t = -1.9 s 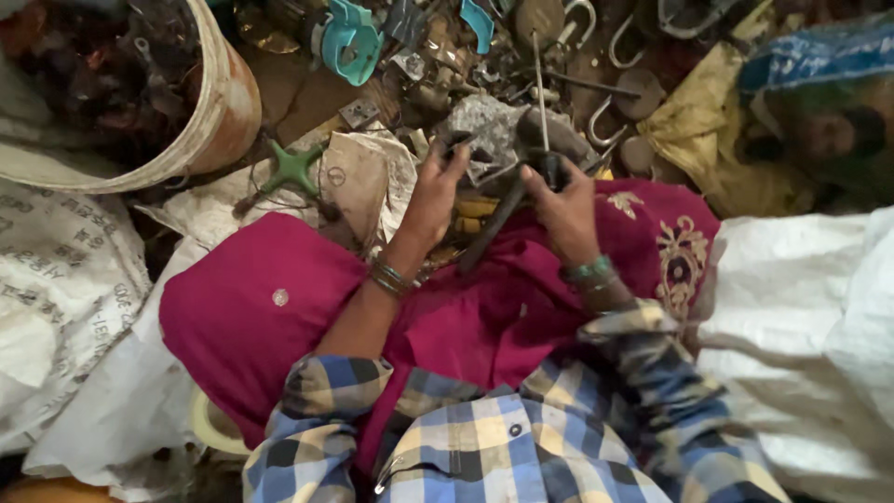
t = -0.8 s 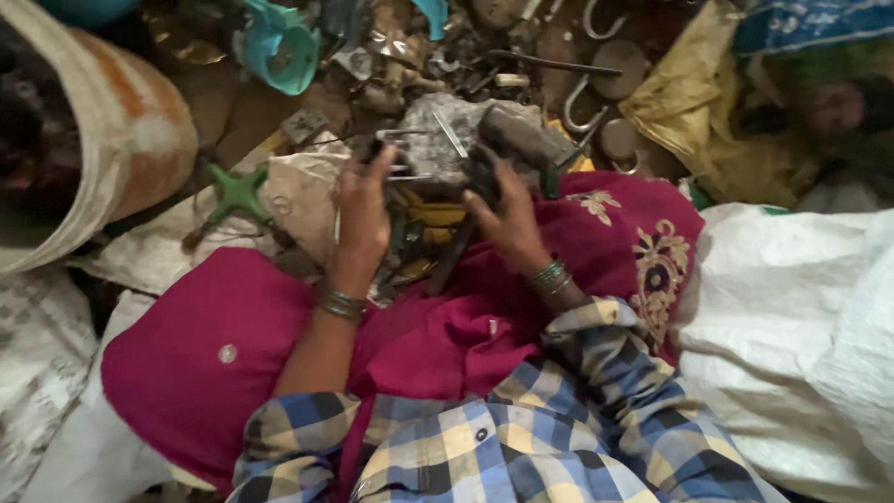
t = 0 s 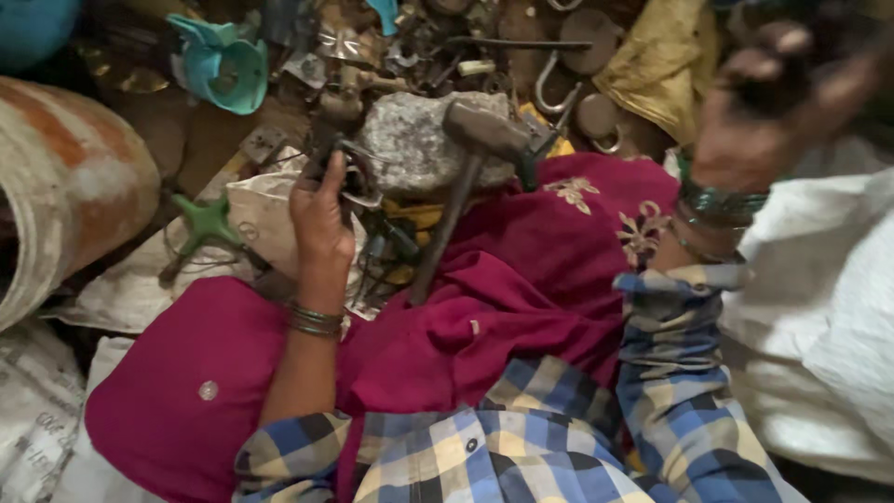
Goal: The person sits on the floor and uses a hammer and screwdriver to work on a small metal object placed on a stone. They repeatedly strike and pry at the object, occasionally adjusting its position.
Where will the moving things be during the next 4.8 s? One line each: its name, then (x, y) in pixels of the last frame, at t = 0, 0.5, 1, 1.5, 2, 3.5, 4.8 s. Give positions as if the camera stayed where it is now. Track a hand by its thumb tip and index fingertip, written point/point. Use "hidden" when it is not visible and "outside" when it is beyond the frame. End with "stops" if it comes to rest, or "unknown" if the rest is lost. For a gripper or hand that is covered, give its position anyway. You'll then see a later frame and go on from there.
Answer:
small metal bracket frame: (352, 176) (328, 158) (305, 156) (298, 159) (305, 128) (229, 142) (330, 176)
left hand: (338, 157)/(335, 144) (294, 147)/(305, 140) (275, 159)/(279, 137) (265, 150)/(271, 135) (270, 122)/(282, 109) (195, 147)/(211, 126) (331, 172)/(312, 147)
right hand: (861, 45)/(817, 18) (569, 78)/(570, 73) (562, 82)/(562, 80) (440, 219)/(424, 199) (537, 212)/(540, 177) (690, 299)/(687, 275) (489, 256)/(478, 230)

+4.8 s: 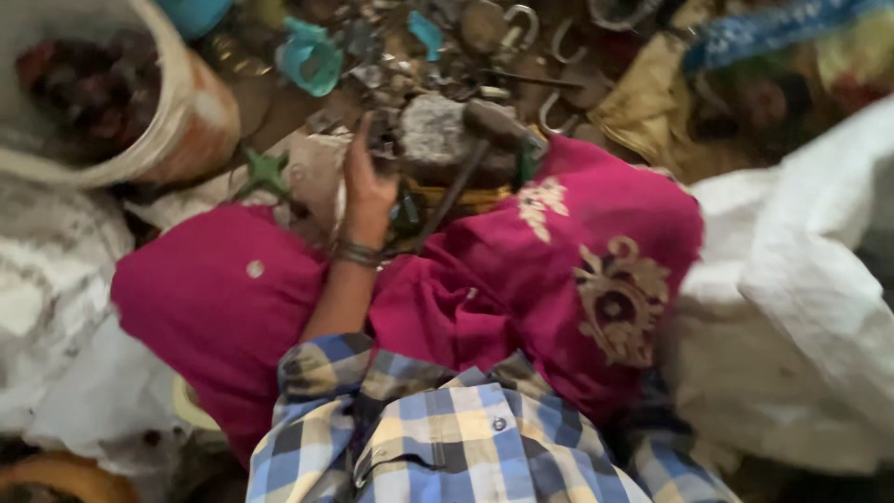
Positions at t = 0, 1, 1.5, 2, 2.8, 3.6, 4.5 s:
small metal bracket frame: (383, 142) (358, 118) (388, 129) (341, 108) (368, 106) (376, 178) (443, 202)
red-handled pliers: hidden (661, 166) (617, 178) (647, 143) (689, 95) stops
dark steel pliers: hidden hidden hidden hidden hidden (501, 213) (509, 234)
left hand: (385, 138)/(373, 116) (338, 105)/(344, 88) (367, 107)/(377, 108) (314, 96)/(324, 89) (343, 92)/(349, 76) (379, 141)/(387, 130) (447, 162)/(459, 175)
right hand: (519, 198)/(510, 178) (591, 172)/(571, 150) (626, 148)/(627, 125) (623, 90)/(642, 69) (410, 245)/(411, 241) (531, 183)/(524, 167) (551, 266)/(537, 246)

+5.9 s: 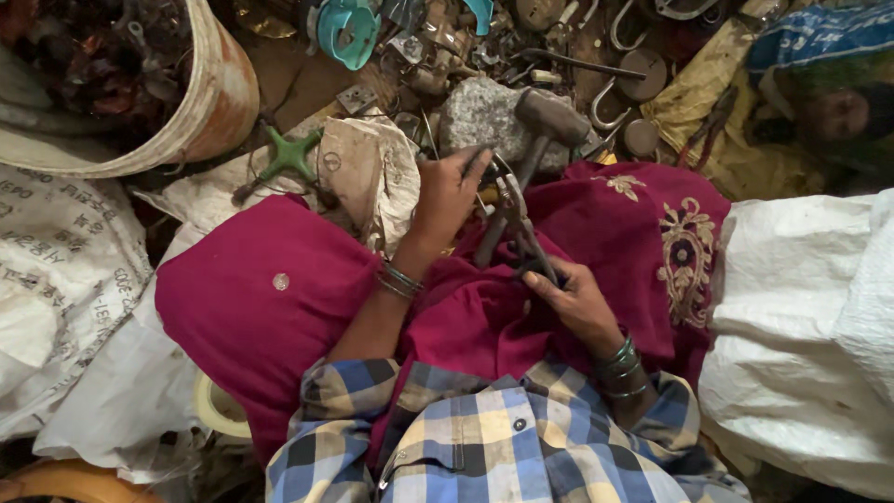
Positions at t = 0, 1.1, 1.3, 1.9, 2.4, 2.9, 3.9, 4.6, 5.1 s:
left hand: (489, 154)/(485, 144) (500, 164)/(495, 149) (502, 162)/(496, 144) (487, 155)/(480, 163) (483, 153)/(477, 167) (480, 151)/(476, 166) (479, 146)/(476, 153) (491, 158)/(486, 153) (493, 161)/(488, 166)
right hand: (530, 278)/(523, 280) (527, 272)/(522, 250) (522, 265)/(516, 269) (522, 276)/(516, 274) (525, 274)/(514, 256) (522, 269)/(527, 253) (532, 278)/(513, 266) (543, 289)/(527, 277) (545, 288)/(550, 288)

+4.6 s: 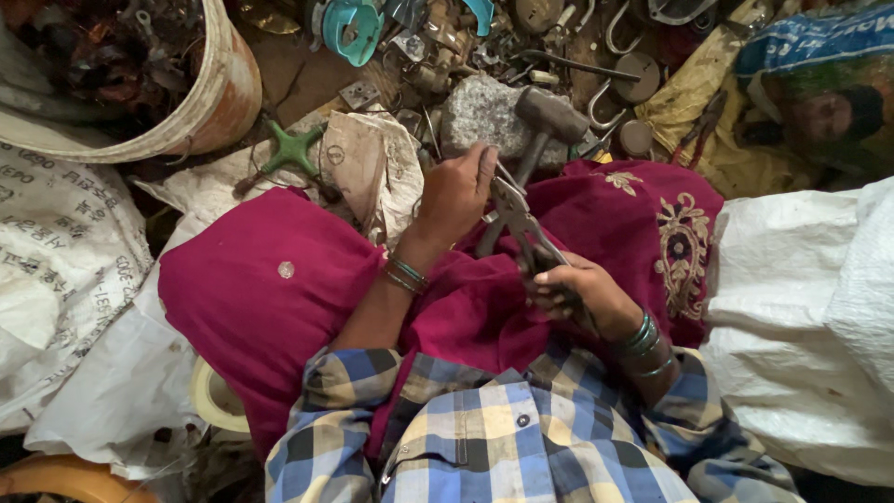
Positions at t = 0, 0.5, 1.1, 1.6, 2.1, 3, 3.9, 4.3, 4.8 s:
small metal bracket frame: (500, 182) (502, 184) (472, 159) (467, 145) (468, 146) (484, 190) (492, 196) (486, 197) (481, 195)
dark steel pliers: (528, 238) (534, 237) (545, 231) (544, 228) (544, 229) (518, 248) (514, 248) (511, 246) (506, 240)
left hand: (495, 152)/(489, 148) (496, 156)/(490, 161) (466, 130)/(472, 134) (469, 132)/(476, 130) (462, 134)/(475, 128) (474, 133)/(469, 176) (462, 144)/(500, 156) (457, 142)/(496, 165) (448, 143)/(481, 159)
right hand: (544, 281)/(528, 269) (546, 281)/(550, 281) (543, 268)/(530, 256) (541, 261)/(525, 248) (541, 258)/(527, 253) (523, 279)/(509, 259) (519, 283)/(504, 267) (513, 278)/(498, 260) (527, 266)/(519, 240)

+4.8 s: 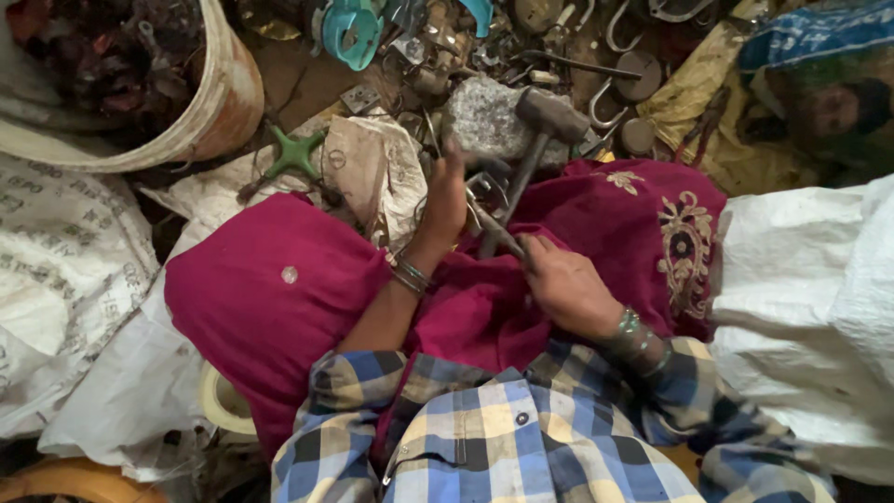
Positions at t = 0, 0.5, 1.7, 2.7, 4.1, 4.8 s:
small metal bracket frame: (483, 197) (489, 198) (492, 193) (501, 193) (418, 148) (434, 170)
dark green-handled screwdriver: (439, 152) (439, 152) (439, 152) (439, 152) (439, 152) (460, 177)
dark steel pliers: (508, 242) (518, 250) (520, 246) (522, 255) (602, 132) (611, 139)
left hand: (450, 145)/(483, 160) (457, 149)/(485, 155) (460, 154)/(505, 162) (464, 158)/(519, 177) (384, 127)/(394, 126) (361, 139)/(385, 132)
right hand: (529, 268)/(522, 242) (529, 281)/(524, 288) (541, 277)/(536, 241) (532, 289)/(534, 295) (586, 141)/(581, 122) (464, 217)/(460, 177)

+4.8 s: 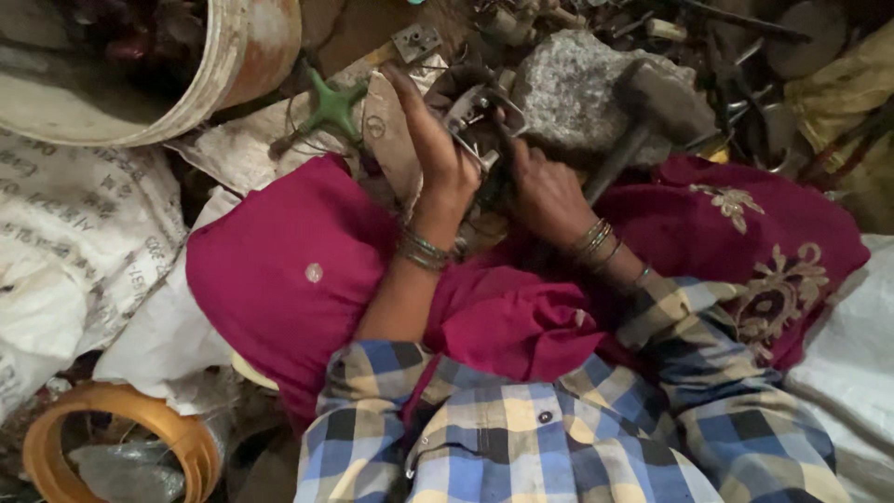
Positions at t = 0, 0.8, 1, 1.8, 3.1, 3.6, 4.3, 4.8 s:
small metal bracket frame: (483, 126) (491, 132) (476, 113) (481, 103) (488, 107) (486, 113) stops
dark green-handled screwdriver: (510, 161) (665, 175) (640, 178) (607, 164) (627, 171) (633, 171) (639, 170) (640, 170)
left hand: (393, 84)/(428, 63) (426, 68)/(481, 53) (417, 63)/(398, 36) (411, 56)/(382, 25) (448, 70)/(405, 29) (414, 47)/(414, 32) (431, 56)/(407, 21) (428, 54)/(408, 20)
right hand: (513, 186)/(516, 135) (652, 165)/(616, 176) (633, 180)/(603, 187) (607, 189)/(594, 176) (605, 199)/(621, 168) (605, 201)/(623, 166) (613, 197)/(630, 165) (613, 199)/(629, 165)

